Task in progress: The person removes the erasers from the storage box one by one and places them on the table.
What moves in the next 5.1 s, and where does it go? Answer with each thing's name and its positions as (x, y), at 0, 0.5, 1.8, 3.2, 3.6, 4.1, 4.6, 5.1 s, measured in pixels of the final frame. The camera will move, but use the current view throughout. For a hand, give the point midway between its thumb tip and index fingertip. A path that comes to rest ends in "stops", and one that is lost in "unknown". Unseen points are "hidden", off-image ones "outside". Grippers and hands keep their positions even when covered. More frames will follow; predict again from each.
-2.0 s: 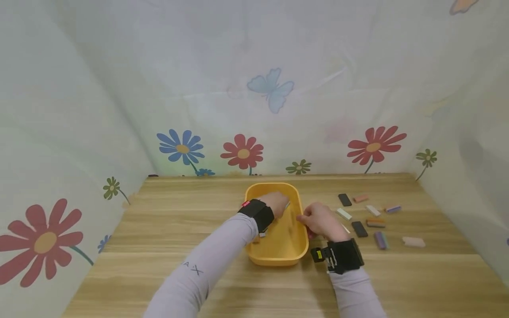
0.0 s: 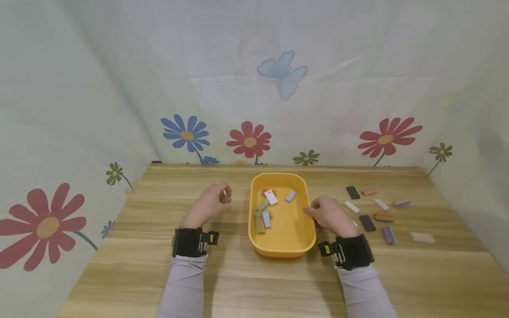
brown eraser: (226, 198) (216, 204) hidden (203, 216) stops
orange and green eraser: (260, 225) (260, 225) (260, 225) hidden hidden hidden hidden (244, 203)
left hand: (235, 200) (224, 206) (226, 200) (273, 220) (272, 220) (273, 221) (268, 214) (250, 205)

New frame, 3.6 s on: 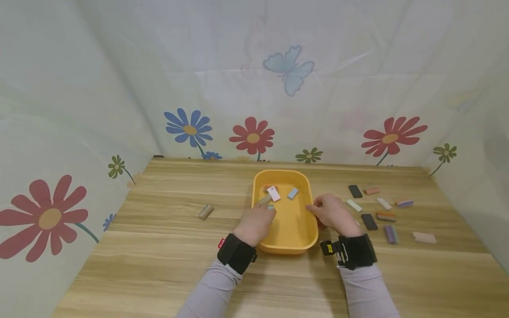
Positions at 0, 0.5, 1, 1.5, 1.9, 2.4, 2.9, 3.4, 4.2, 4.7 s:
orange and green eraser: hidden hidden hidden (247, 199) (215, 192) (179, 197) hidden hidden hidden (180, 213)
left hand: (274, 218) (275, 218) (271, 211) (253, 202) (222, 194) (190, 198) (189, 206) (190, 207) (215, 191) (258, 199)

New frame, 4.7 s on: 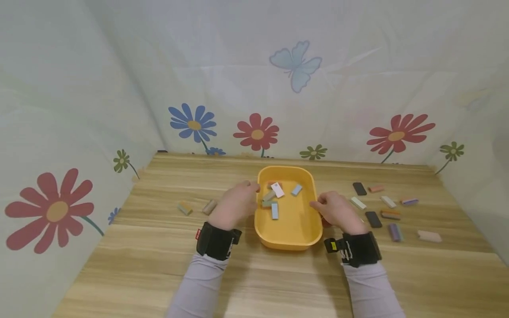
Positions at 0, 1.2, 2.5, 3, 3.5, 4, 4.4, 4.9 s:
light blue eraser: (274, 210) hidden (268, 196) (220, 187) (200, 193) (200, 196) stops
left hand: (262, 196) (284, 208) (274, 193) (229, 185) (208, 188) (207, 194) (207, 195) (219, 180)

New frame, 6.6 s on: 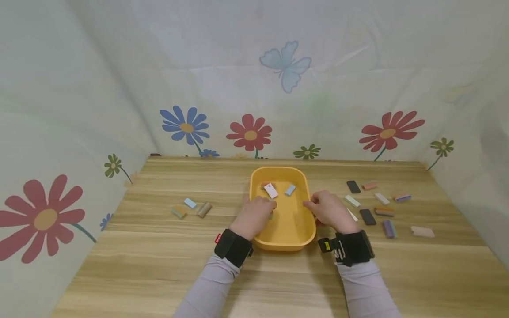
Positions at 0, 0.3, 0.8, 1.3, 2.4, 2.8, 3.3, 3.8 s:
green and red eraser: hidden hidden (247, 187) (216, 183) hidden hidden (219, 202) (219, 202)
left hand: (276, 210) (275, 201) (252, 186) (225, 184) (236, 191) (256, 189) (271, 201) (273, 206)

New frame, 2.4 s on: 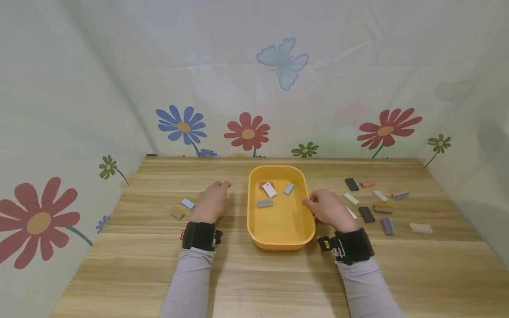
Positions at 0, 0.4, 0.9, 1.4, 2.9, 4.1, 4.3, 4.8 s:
gray-blue and olive eraser: (265, 203) (265, 203) (265, 203) hidden (232, 182) (203, 194) stops
left hand: (234, 191) (255, 188) (270, 200) (272, 205) (241, 179) (211, 190) (211, 192) (215, 185)

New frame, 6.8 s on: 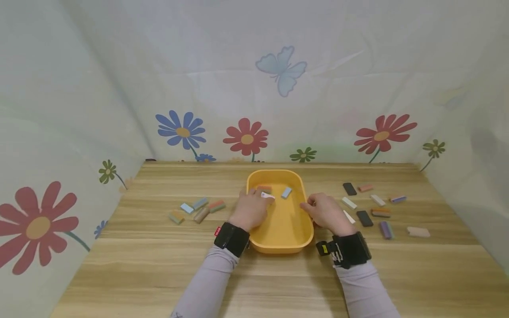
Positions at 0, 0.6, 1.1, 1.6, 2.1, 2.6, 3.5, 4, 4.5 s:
white eraser with red mark: (267, 196) (268, 198) (272, 204) (270, 208) (268, 206) (237, 181) (148, 204) (154, 210) (153, 216)
left hand: (274, 201) (273, 200) (271, 205) (276, 206) (274, 205) (244, 180) (157, 203) (160, 209) (161, 197)

